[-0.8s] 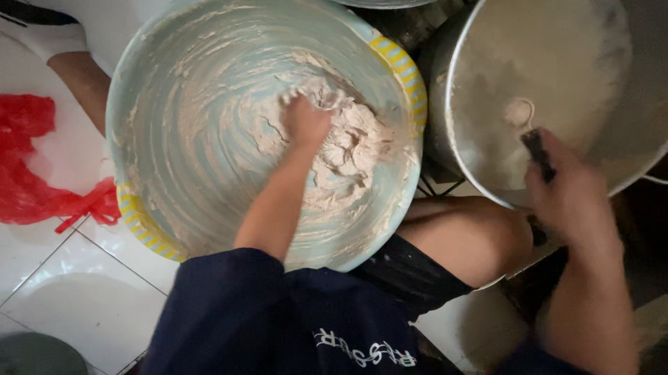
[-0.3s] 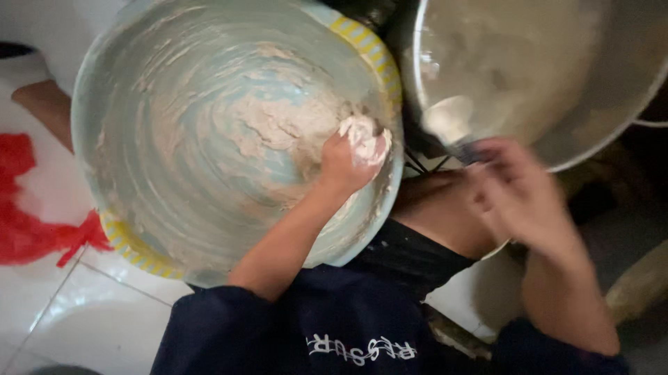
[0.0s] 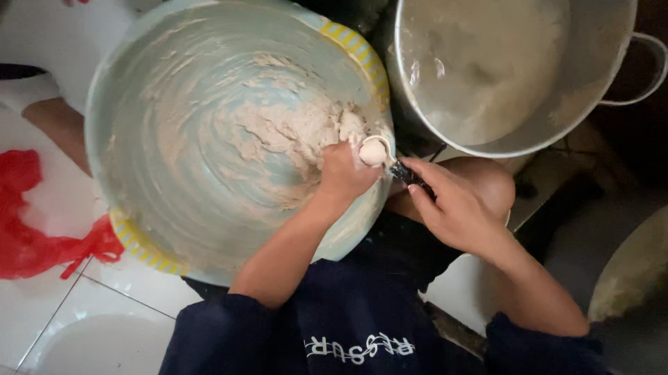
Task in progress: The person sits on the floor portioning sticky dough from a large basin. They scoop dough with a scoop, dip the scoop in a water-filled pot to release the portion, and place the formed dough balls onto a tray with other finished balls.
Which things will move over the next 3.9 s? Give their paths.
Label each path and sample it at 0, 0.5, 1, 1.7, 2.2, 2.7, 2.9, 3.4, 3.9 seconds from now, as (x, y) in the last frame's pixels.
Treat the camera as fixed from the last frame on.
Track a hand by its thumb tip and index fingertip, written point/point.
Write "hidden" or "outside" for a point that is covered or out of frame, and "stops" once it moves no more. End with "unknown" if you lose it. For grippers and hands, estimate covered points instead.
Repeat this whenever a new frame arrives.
black-handled scoop: (392, 165) (364, 148) (494, 131) (540, 219) (522, 70) (489, 70) (425, 125) (412, 138) (467, 109)
mass of sticky pale dough: (322, 133) (316, 138) (309, 138) (311, 136) (306, 132) (324, 138) (328, 124) (315, 123) (326, 127)
left hand: (383, 161)/(373, 152) (302, 116)/(323, 121) (277, 106)/(294, 104) (258, 113)/(264, 108) (225, 122)/(218, 127) (338, 142)/(333, 127) (377, 135)/(357, 139) (357, 148)/(341, 138) (364, 137)/(352, 144)
right hand: (414, 187)/(404, 160) (379, 166)/(373, 140) (472, 154)/(479, 140) (513, 229)/(525, 225) (515, 105)/(525, 87) (490, 103)/(494, 78) (450, 142)/(437, 129) (434, 161)/(420, 139) (483, 133)/(476, 105)

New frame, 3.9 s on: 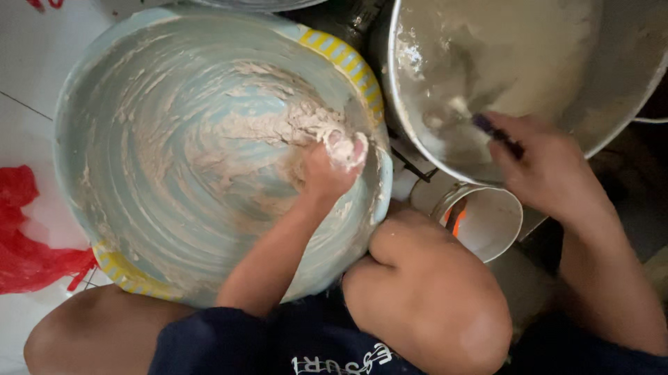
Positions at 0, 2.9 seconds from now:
mass of sticky pale dough: (318, 133) (247, 170)
left hand: (360, 144)/(348, 151) (243, 169)/(224, 144)

